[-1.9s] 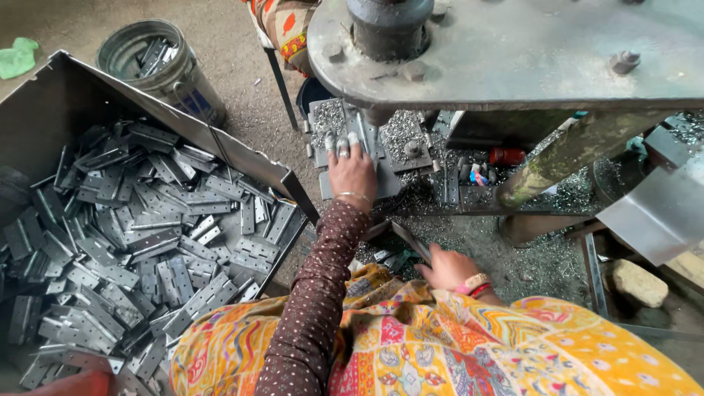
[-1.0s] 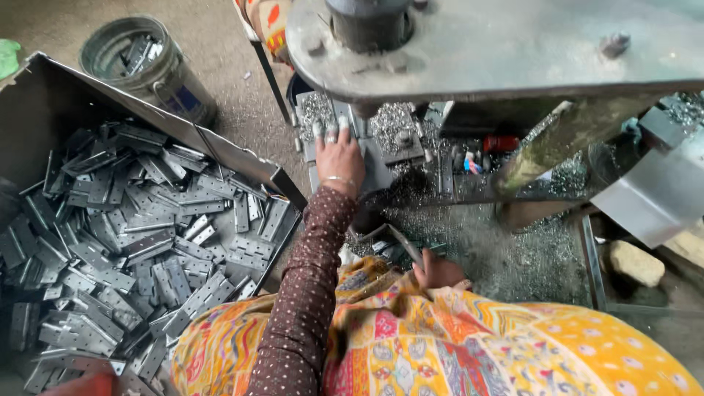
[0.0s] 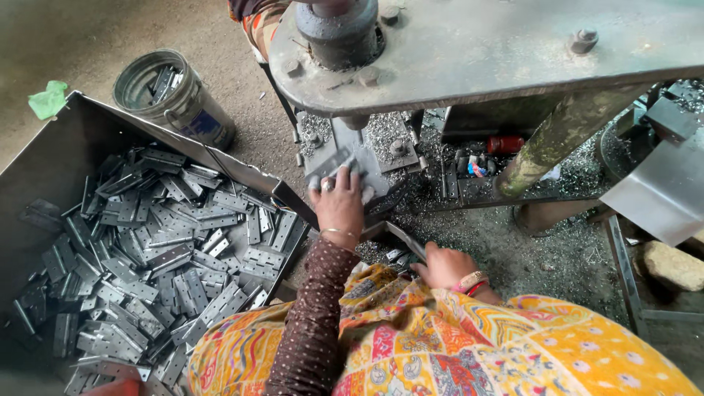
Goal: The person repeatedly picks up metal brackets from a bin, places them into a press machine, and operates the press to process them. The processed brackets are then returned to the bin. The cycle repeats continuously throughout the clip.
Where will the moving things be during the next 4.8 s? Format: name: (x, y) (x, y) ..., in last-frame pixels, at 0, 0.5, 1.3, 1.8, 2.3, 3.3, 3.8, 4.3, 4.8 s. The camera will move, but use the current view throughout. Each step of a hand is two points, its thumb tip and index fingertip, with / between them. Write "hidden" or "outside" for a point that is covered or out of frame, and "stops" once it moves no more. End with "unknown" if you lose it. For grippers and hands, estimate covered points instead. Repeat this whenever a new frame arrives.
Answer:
perforated steel hinge bracket: (336, 171) (363, 172) (356, 156) (353, 154) (351, 141) (349, 124) stops
left hand: (353, 193)/(351, 172) (368, 203)/(363, 187) (363, 188)/(360, 179) (360, 179)/(356, 171) (364, 183)/(359, 175) (266, 222)/(253, 219) (286, 240)/(268, 229) (291, 238)/(272, 234) (281, 223)/(270, 227)

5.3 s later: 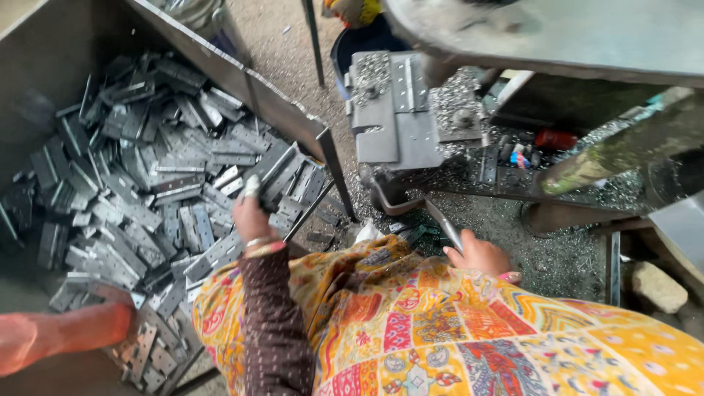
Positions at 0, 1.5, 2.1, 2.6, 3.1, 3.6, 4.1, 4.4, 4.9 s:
bent metal press lever: (442, 221) (435, 228) (437, 240) (438, 229) (440, 222) (437, 225) (445, 221) (443, 215) (439, 217)
perforated steel hinge bracket: (275, 172) (411, 124) (413, 125) (408, 102) (407, 93) (409, 90) (428, 167) (377, 131) (419, 148)
left hand: (250, 176)/(260, 182) (410, 162)/(406, 151) (410, 151)/(407, 139) (407, 136)/(406, 125) (403, 135)/(403, 127) (407, 125)/(405, 121) (421, 174)/(417, 174) (397, 153)/(397, 133) (433, 178)/(410, 146)
right hand: (445, 249)/(465, 245) (442, 256)/(455, 250) (442, 268)/(456, 255) (445, 260)/(462, 251) (445, 256)/(465, 249) (444, 250)/(461, 244) (455, 235)/(471, 215) (456, 236)/(467, 218) (445, 244)/(462, 232)

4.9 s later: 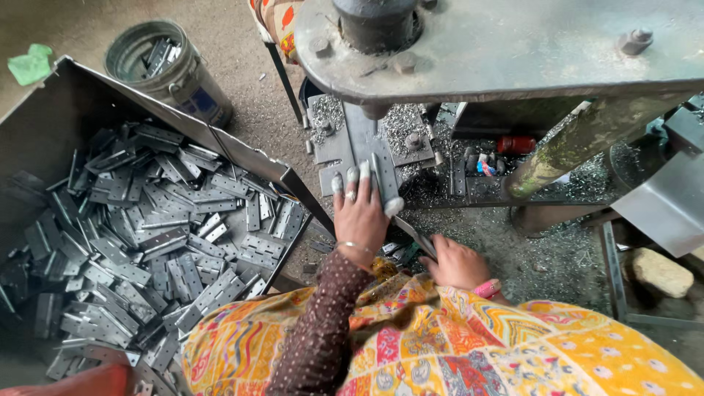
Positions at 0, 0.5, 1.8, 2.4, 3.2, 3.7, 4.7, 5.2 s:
bent metal press lever: (412, 233) (417, 246) (421, 246) (425, 239) (420, 232) (418, 239) (418, 239) (423, 254)
perforated steel hinge bracket: (377, 174) (369, 153) (367, 130) (360, 114) (362, 114) (362, 114) (365, 121) hidden
perforated steel hinge bracket: (221, 289) (221, 289) (221, 289) (218, 275) (215, 262) (247, 237) (374, 167) (374, 164)
left hand: (396, 199)/(371, 173) (373, 180)/(365, 167) (372, 176)/(371, 163) (375, 169)/(374, 163) (230, 261)/(225, 256) (244, 240)/(231, 226) (379, 190)/(372, 168) (378, 189)/(374, 165)
right hand: (421, 259)/(436, 245) (426, 271)/(441, 262) (430, 272)/(444, 269) (432, 267)/(450, 265) (428, 261)/(450, 258) (427, 268)/(446, 267) (434, 270)/(451, 258) (430, 278)/(446, 270)

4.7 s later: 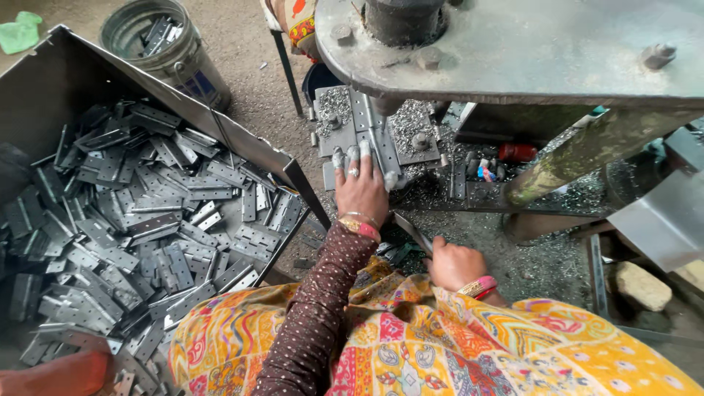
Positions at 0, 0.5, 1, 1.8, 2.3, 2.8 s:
bent metal press lever: (411, 231) (416, 246) (417, 240) (416, 238) (414, 249) (415, 226)
perforated steel hinge bracket: (376, 153) (377, 151) (376, 130) (373, 123) (371, 117) (395, 186)
left hand: (378, 179)/(372, 156) (377, 177)/(374, 154) (382, 163)/(373, 146) (375, 163)/(374, 148) (374, 147)/(372, 140) (385, 209)/(383, 197)
right hand: (425, 262)/(443, 252) (421, 271)/(437, 264) (425, 271)/(437, 260) (426, 265)/(442, 256) (422, 268)/(435, 260) (427, 233)/(456, 205)

